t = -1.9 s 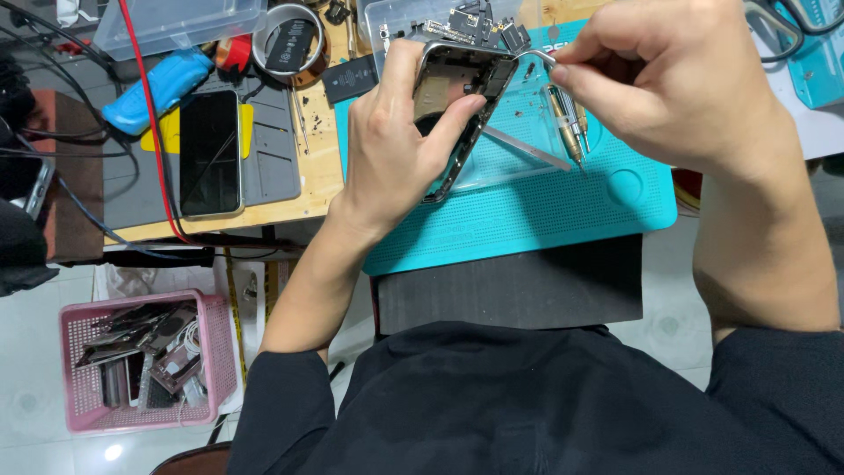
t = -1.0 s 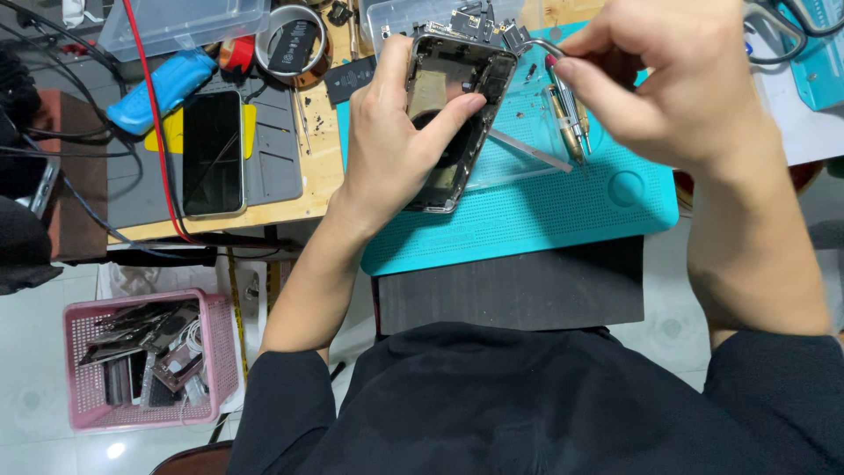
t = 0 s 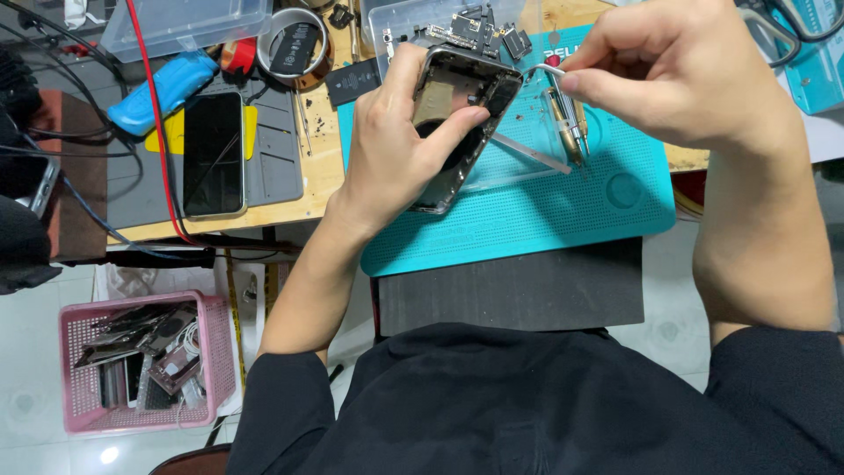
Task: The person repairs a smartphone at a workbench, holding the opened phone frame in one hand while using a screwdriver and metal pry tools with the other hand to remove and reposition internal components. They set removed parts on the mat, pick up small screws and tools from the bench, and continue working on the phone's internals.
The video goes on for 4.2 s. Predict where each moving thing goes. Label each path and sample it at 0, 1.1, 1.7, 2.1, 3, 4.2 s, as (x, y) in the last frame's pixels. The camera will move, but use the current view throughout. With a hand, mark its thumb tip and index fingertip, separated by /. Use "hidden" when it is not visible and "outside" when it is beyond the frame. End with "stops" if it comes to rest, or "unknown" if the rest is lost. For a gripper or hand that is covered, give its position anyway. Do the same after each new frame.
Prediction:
opened smartphone frame: (455, 124) (436, 123) (291, 114) (292, 115) (437, 79) (529, 45)
curved metal tweezers: (570, 77) (548, 66) (448, 36) (394, 20) (536, 23) outside
left hand: (480, 109)/(442, 69) (441, 88)/(417, 61) (272, 66)/(249, 38) (275, 70)/(257, 48) (424, 32)/(409, 16) (480, 56)/outside
right hand: (566, 83)/(575, 77) (520, 77)/(546, 67) unknown

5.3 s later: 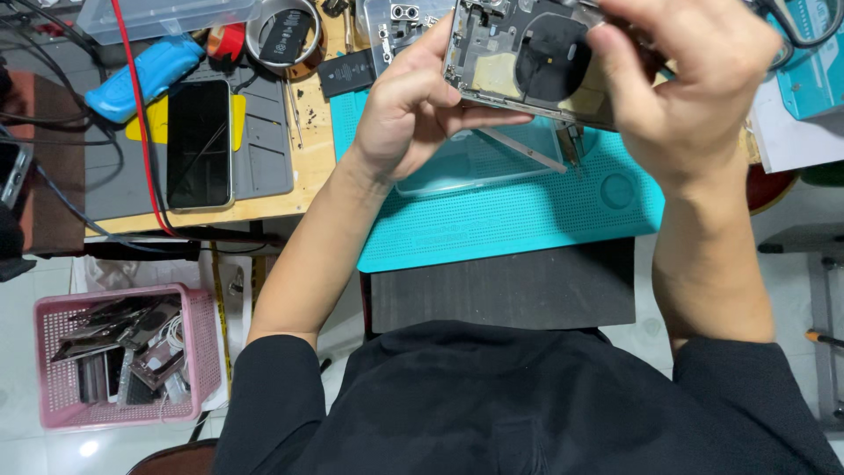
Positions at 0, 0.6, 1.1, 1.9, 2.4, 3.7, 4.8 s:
opened smartphone frame: (543, 61) (534, 62) (540, 69) (524, 91) (492, 48) (493, 106) (479, 114)
curved metal tweezers: (609, 21) (584, 54) (572, 45) (551, 28) hidden (623, 36) hidden
left hand: (447, 99)/(492, 6) (462, 112)/(504, 23) (451, 91)/(489, 22) (473, 83)/(501, 44) (413, 65)/(424, 5) (438, 50)/(472, 11) (430, 65)/(468, 20)
right hand: (614, 42)/(616, 29) (561, 69)/(571, 36) (610, 18)/(621, 29) (541, 51)/(554, 38) (608, 14)/(616, 30) (615, 33)/(611, 44) (612, 54)/(617, 60)

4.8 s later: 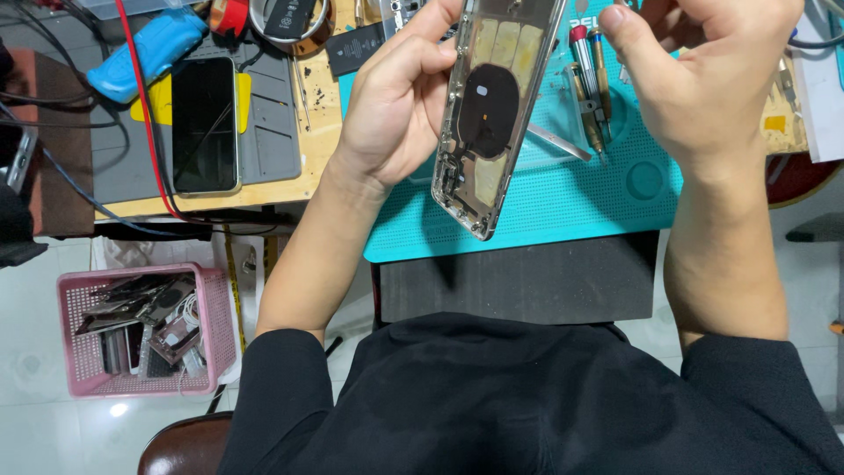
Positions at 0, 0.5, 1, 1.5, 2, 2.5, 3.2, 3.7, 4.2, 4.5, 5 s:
opened smartphone frame: (494, 103) (499, 83) (477, 64) (490, 75) (494, 99) (489, 96) (489, 101) (484, 92) (480, 95) (476, 96) (475, 89)
curved metal tweezers: hidden (628, 102) (623, 133) stops
gold precision screwdriver: (585, 113) (585, 113) (611, 134) (624, 109) (572, 91) (534, 93) (531, 106) (520, 99) (520, 97) (521, 102) (511, 95)
left hand: (443, 49)/outside (458, 45)/outside (440, 40)/outside (453, 47)/(470, 2) (460, 64)/outside (454, 64)/outside (460, 68)/(467, 8) (453, 66)/(453, 10) (451, 72)/(443, 6) (451, 75)/(440, 9) (444, 68)/(431, 3)
right hand: (644, 36)/(649, 42) (617, 88)/(646, 67) (588, 91)/(590, 81) (614, 57)/(624, 53) (600, 75)/(611, 70) (542, 85)/(531, 60) (521, 88)/(527, 76) (499, 90)/(502, 71) (495, 85)/(510, 72) (498, 75)/(507, 57) (488, 77)/(492, 67)

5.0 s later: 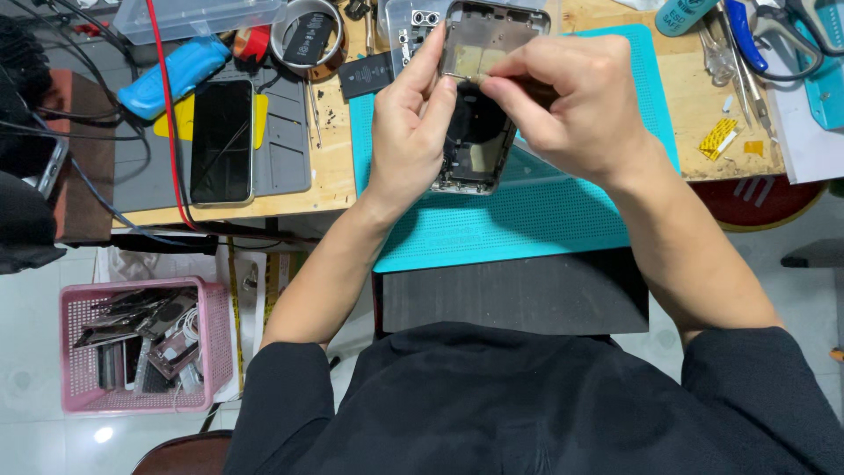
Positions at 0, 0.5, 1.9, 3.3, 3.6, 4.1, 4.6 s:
opened smartphone frame: (483, 100) (481, 101) (473, 104) (386, 95) (417, 102) (459, 104) (477, 114)
gold precision screwdriver: (525, 84) (525, 83) (516, 90) (552, 55) (547, 63) (550, 60) (476, 110)
left hand: (453, 79)/(441, 19) (453, 82)/(441, 25) (443, 84)/(434, 22) (354, 76)/(320, 6) (389, 78)/(365, 11) (432, 94)/(417, 14) (466, 105)/(444, 27)
right hand: (496, 86)/(501, 76) (496, 84)/(511, 66) (490, 90)/(482, 67) (555, 58)/(548, 67) (538, 66)/(535, 79) (526, 75)/(501, 62) (469, 92)/(477, 89)

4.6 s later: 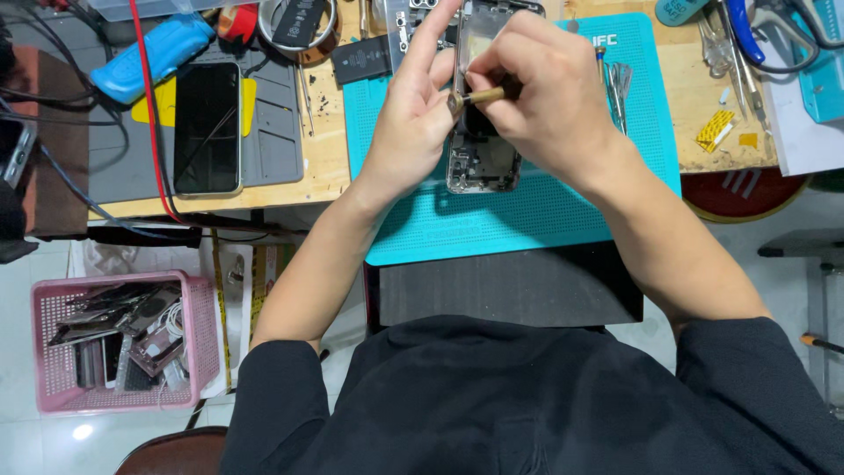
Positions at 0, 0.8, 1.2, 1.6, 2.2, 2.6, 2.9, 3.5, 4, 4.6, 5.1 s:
opened smartphone frame: (488, 99) (433, 54) (507, 98) (495, 53) (486, 48) (486, 52) (486, 52) (480, 48) (491, 38) (500, 36) (487, 45)
gold precision screwdriver: (488, 95) (546, 73) (622, 4) (577, 40) (504, 98) (497, 96) (497, 96) (486, 94) (497, 87) (505, 83) (496, 91)
left hand: (477, 89)/(456, 5) (399, 70)/outside (402, 52)/(449, 42) (445, 101)/(467, 58) (445, 99)/(453, 28) (445, 102)/(453, 32) (445, 102)/(453, 32) (453, 100)/(450, 33) (461, 96)/(462, 20) (465, 96)/(464, 16) (455, 104)/(455, 29)
right hand: (481, 75)/(490, 72) (516, 95)/(520, 100) (582, 16)/(576, 21) outside (498, 107)/(496, 91) (492, 100)/(490, 90) (493, 101)/(491, 89) (468, 97)/(477, 89) (483, 90)/(491, 80) (499, 90)/(521, 85) (488, 97)/(507, 85)

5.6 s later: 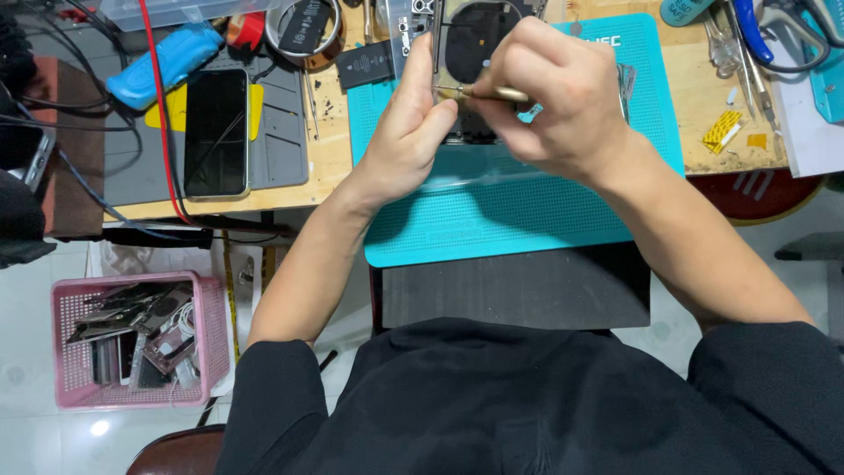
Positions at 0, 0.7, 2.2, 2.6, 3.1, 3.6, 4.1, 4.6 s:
opened smartphone frame: (483, 47) (485, 48) (477, 42) (477, 42) (456, 33) (384, 17) (386, 17) (419, 33)
gold precision screwdriver: (491, 94) (493, 96) (500, 90) (508, 90) (541, 58) (597, 78) (564, 38) (593, 27)
left hand: (455, 109)/(451, 27) (455, 112)/(450, 28) (449, 107)/(453, 31) (449, 107)/(453, 32) (434, 93)/(434, 23) (373, 67)/(370, 7) (382, 59)/(375, 10) (370, 34)/(399, 9)
right hand: (476, 99)/(502, 95) (472, 96)/(484, 89) (481, 100)/(492, 74) (489, 96)/(495, 78) (553, 65)/(535, 51) (585, 69)/(571, 42) (549, 71)/(544, 72) (547, 58)/(556, 40)

